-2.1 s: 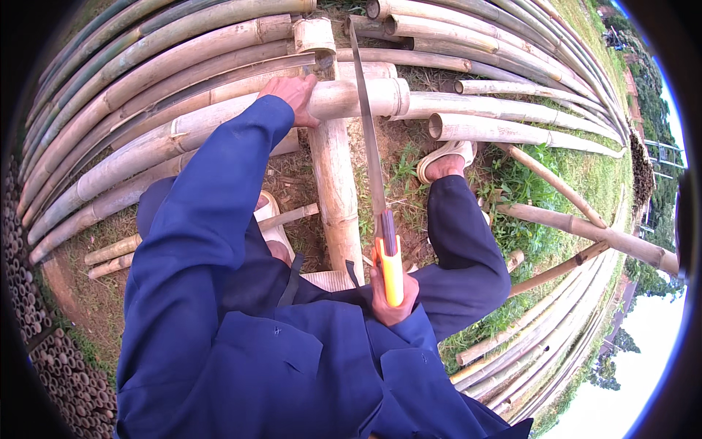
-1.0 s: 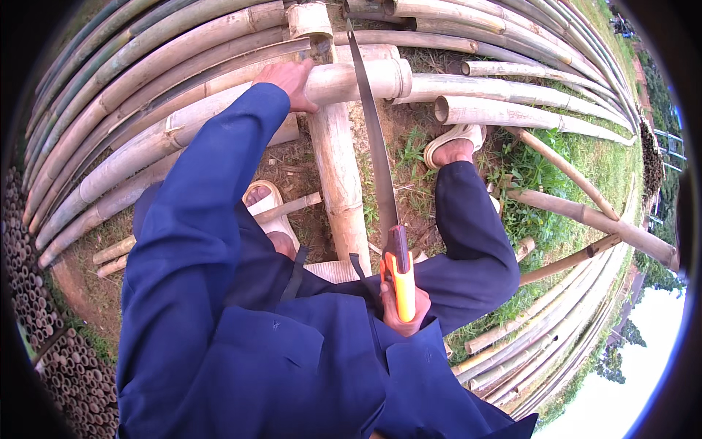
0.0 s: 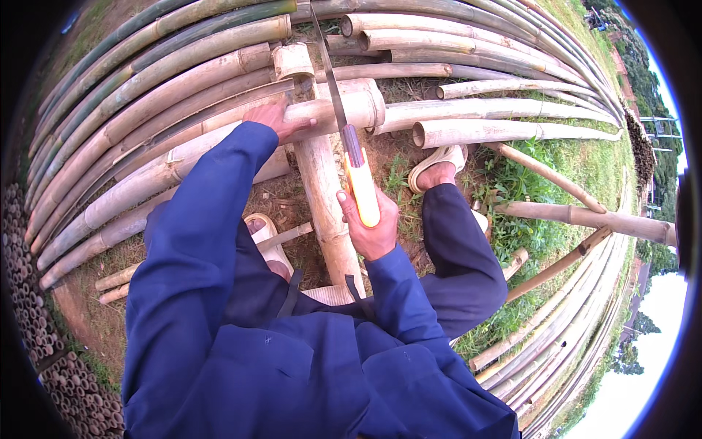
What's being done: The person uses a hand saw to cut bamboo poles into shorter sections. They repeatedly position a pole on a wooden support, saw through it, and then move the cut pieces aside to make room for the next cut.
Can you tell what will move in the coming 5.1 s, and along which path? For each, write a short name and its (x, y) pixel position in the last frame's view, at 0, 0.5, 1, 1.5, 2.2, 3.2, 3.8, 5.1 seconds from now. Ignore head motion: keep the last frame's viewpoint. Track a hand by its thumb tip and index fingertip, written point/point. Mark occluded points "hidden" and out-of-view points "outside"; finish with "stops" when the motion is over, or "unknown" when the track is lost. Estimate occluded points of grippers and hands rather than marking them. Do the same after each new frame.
hand saw with orange-yellow handle: (347, 132) (362, 220) (351, 164) (374, 230) (363, 164) (365, 149) (365, 148) (363, 169)
left hand: (312, 125)/(282, 105) (301, 116)/(279, 117) (310, 119)/(278, 107) (297, 143)/(282, 112) (300, 142)/(291, 109) (310, 154)/(300, 119) (310, 153)/(300, 121) (303, 154)/(296, 116)
right hand: (339, 195)/(345, 189) (358, 274)/(364, 254) (352, 230)/(355, 229) (372, 291)/(373, 285) (362, 231)/(365, 230) (361, 218)/(363, 209) (365, 231)/(370, 237) (367, 238)/(371, 238)

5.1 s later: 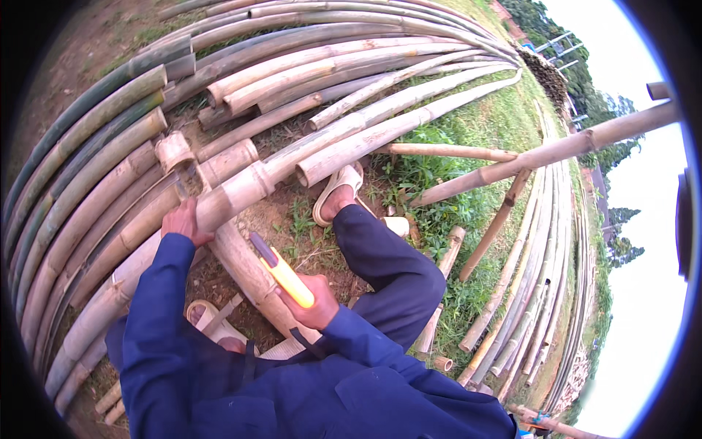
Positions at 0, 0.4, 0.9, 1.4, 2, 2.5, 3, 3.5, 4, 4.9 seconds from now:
hand saw with orange-yellow handle: (253, 235) (288, 298) (237, 220) (283, 287) (258, 240) (265, 250) (268, 255) (264, 252) (264, 249) (289, 299)
right hand: (280, 293)/(284, 292) (309, 344)/(305, 329) (251, 277)/(258, 262) (302, 334)/(302, 322) (282, 293)/(284, 285) (286, 298)/(287, 289) (289, 304)/(290, 293) (284, 302)/(285, 290) (285, 298)/(287, 290) (309, 344)/(306, 332)

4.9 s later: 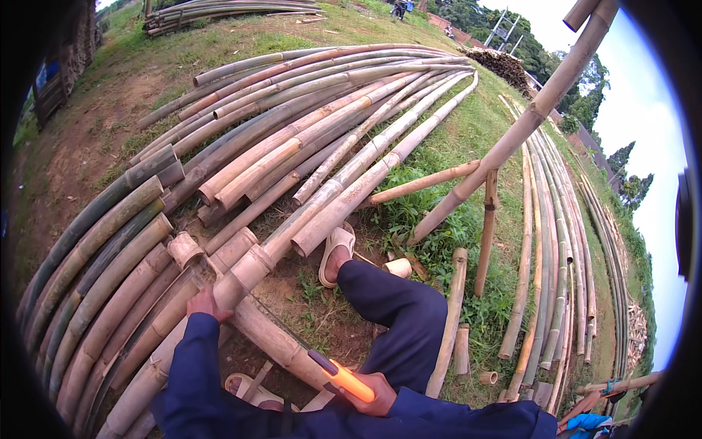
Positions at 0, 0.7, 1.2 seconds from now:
hand saw with orange-yellow handle: (309, 352) (255, 280) (252, 281)
right hand: (335, 387)/(331, 378) (284, 328)/(290, 326) (291, 333)/(292, 329)

